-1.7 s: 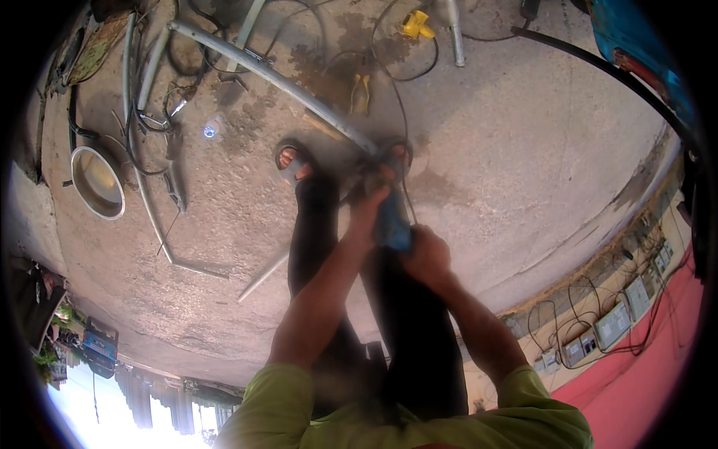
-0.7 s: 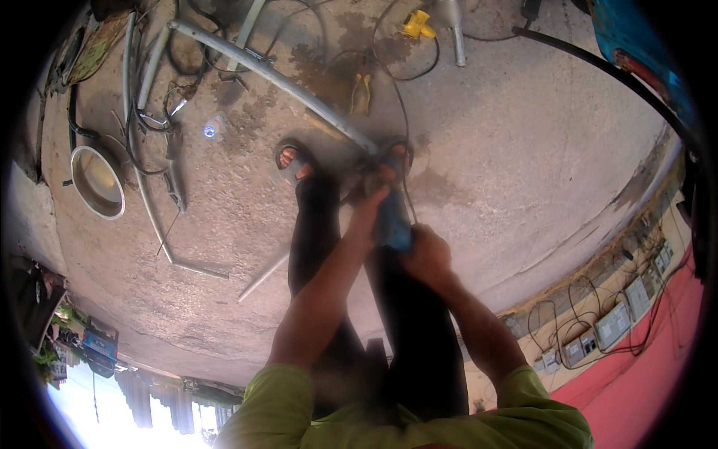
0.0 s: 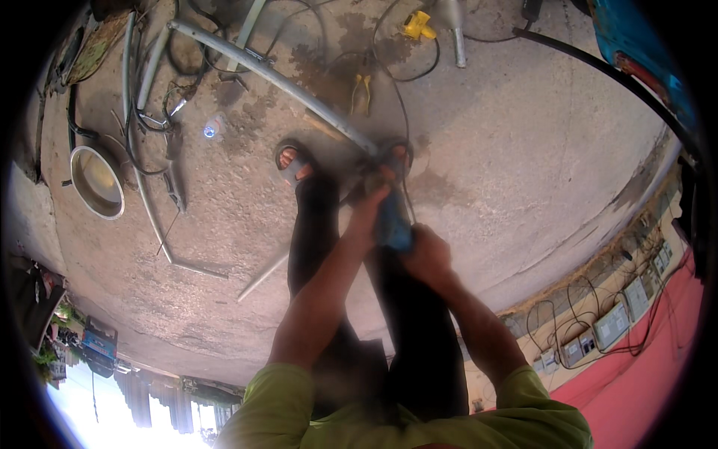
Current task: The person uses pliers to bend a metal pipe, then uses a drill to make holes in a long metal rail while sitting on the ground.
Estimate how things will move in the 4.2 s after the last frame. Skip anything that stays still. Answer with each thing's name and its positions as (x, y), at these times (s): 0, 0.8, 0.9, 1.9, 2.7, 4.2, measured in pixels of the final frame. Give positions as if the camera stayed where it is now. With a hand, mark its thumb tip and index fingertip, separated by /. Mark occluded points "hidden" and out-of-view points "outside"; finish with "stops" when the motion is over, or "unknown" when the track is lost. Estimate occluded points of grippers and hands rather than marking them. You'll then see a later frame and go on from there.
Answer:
blue electric drill: (392, 220) (392, 218) (392, 217) (389, 208) (389, 206) (386, 203)
left hand: (382, 186)/(392, 192) (381, 183)/(391, 189) (380, 182)/(391, 187) (381, 174)/(390, 177) (378, 171)/(389, 176) (377, 170)/(390, 176)
right hand: (402, 245)/(413, 236) (402, 244)/(414, 234) (402, 243)/(413, 234) (399, 235)/(409, 225) (402, 231)/(410, 222) (398, 228)/(407, 219)

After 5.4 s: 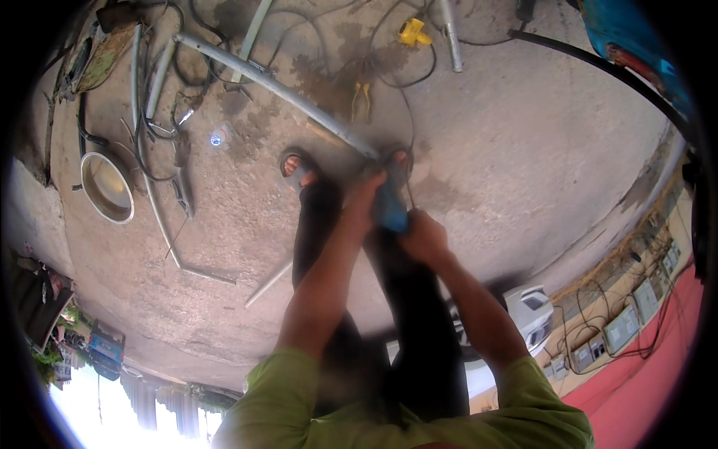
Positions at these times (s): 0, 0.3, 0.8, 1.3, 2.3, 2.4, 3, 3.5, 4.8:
blue electric drill: (389, 205) (404, 240) (378, 277) (366, 306) (468, 268) (481, 268) (540, 191) (528, 174) (459, 78)
left hand: (379, 175)/(392, 179) (390, 206)/(396, 207) (350, 254)/(364, 243) (335, 285)/(358, 271) (450, 267)/(469, 241) (466, 262)/(482, 236) (490, 253)/(482, 237) (377, 281)/(376, 265) (331, 190)/(325, 185)
right hand: (403, 233)/(411, 223) (419, 268)/(426, 255) (406, 298)/(411, 278) (392, 335)/(394, 304) (504, 286)/(499, 259) (515, 282)/(512, 256) (553, 227)/(552, 191) (531, 202)/(532, 191) (484, 92)/(468, 90)

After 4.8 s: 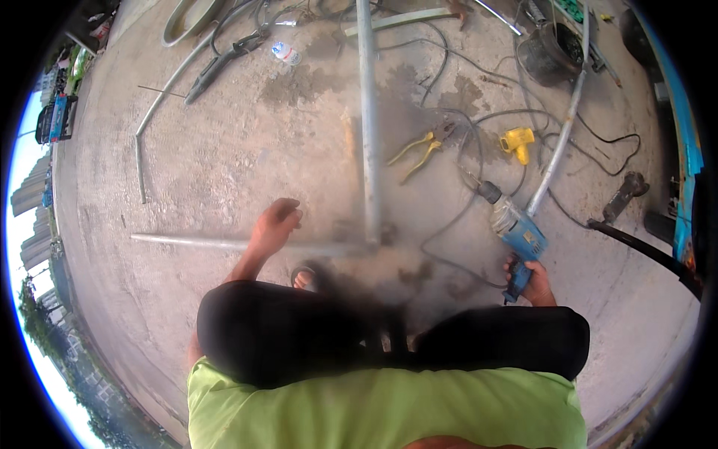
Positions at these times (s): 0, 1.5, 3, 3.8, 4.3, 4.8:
left hand: (297, 215)/(296, 207) (215, 234)/(223, 239) (208, 197)/(210, 205) (307, 163)/(304, 149) (322, 161)/(318, 146) (320, 172)/(316, 163)
right hand: (529, 263)/(513, 253) (539, 251)/(537, 248) (537, 239)/(531, 249) (542, 239)/(541, 236) (551, 236)/(548, 237) (554, 232)/(548, 243)

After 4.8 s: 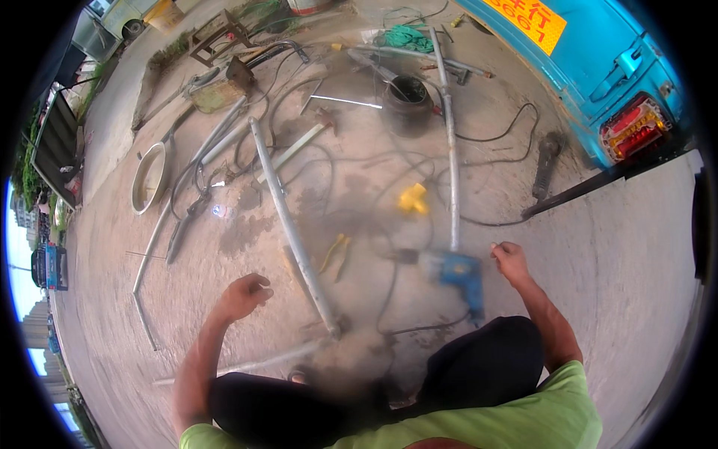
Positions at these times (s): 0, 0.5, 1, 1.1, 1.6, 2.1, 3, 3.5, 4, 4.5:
left hand: (270, 293)/(267, 288) (268, 296)/(265, 288) (262, 302)/(262, 297) (267, 300)/(267, 295) (334, 261)/(333, 235) outside (316, 252)/(313, 252) (338, 114)/(335, 120) (335, 79)/(327, 76) (327, 74)/(317, 82)
right hand: (492, 246)/(494, 257) (495, 235)/(496, 247) (523, 152)/(525, 138) (535, 141)/(536, 121) unknown

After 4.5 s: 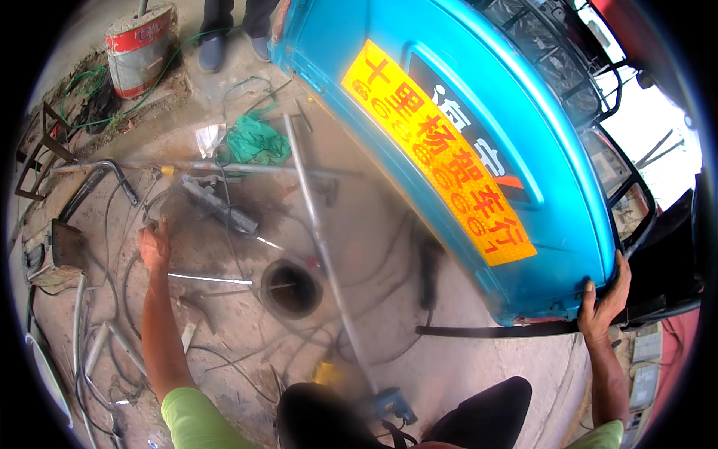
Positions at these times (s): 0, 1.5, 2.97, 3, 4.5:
L-shaped gray metal pipe frame: (131, 354) (131, 354) (114, 405) (113, 415) (174, 315)
long thin metal bolt: hidden (393, 324) (354, 367) (350, 375) (290, 431)
left hand: (165, 220)/(155, 228) outside unknown
right hand: (595, 281)/(623, 254) (412, 355)/(411, 358) (405, 397)/(402, 405) (405, 402)/(402, 409) outside

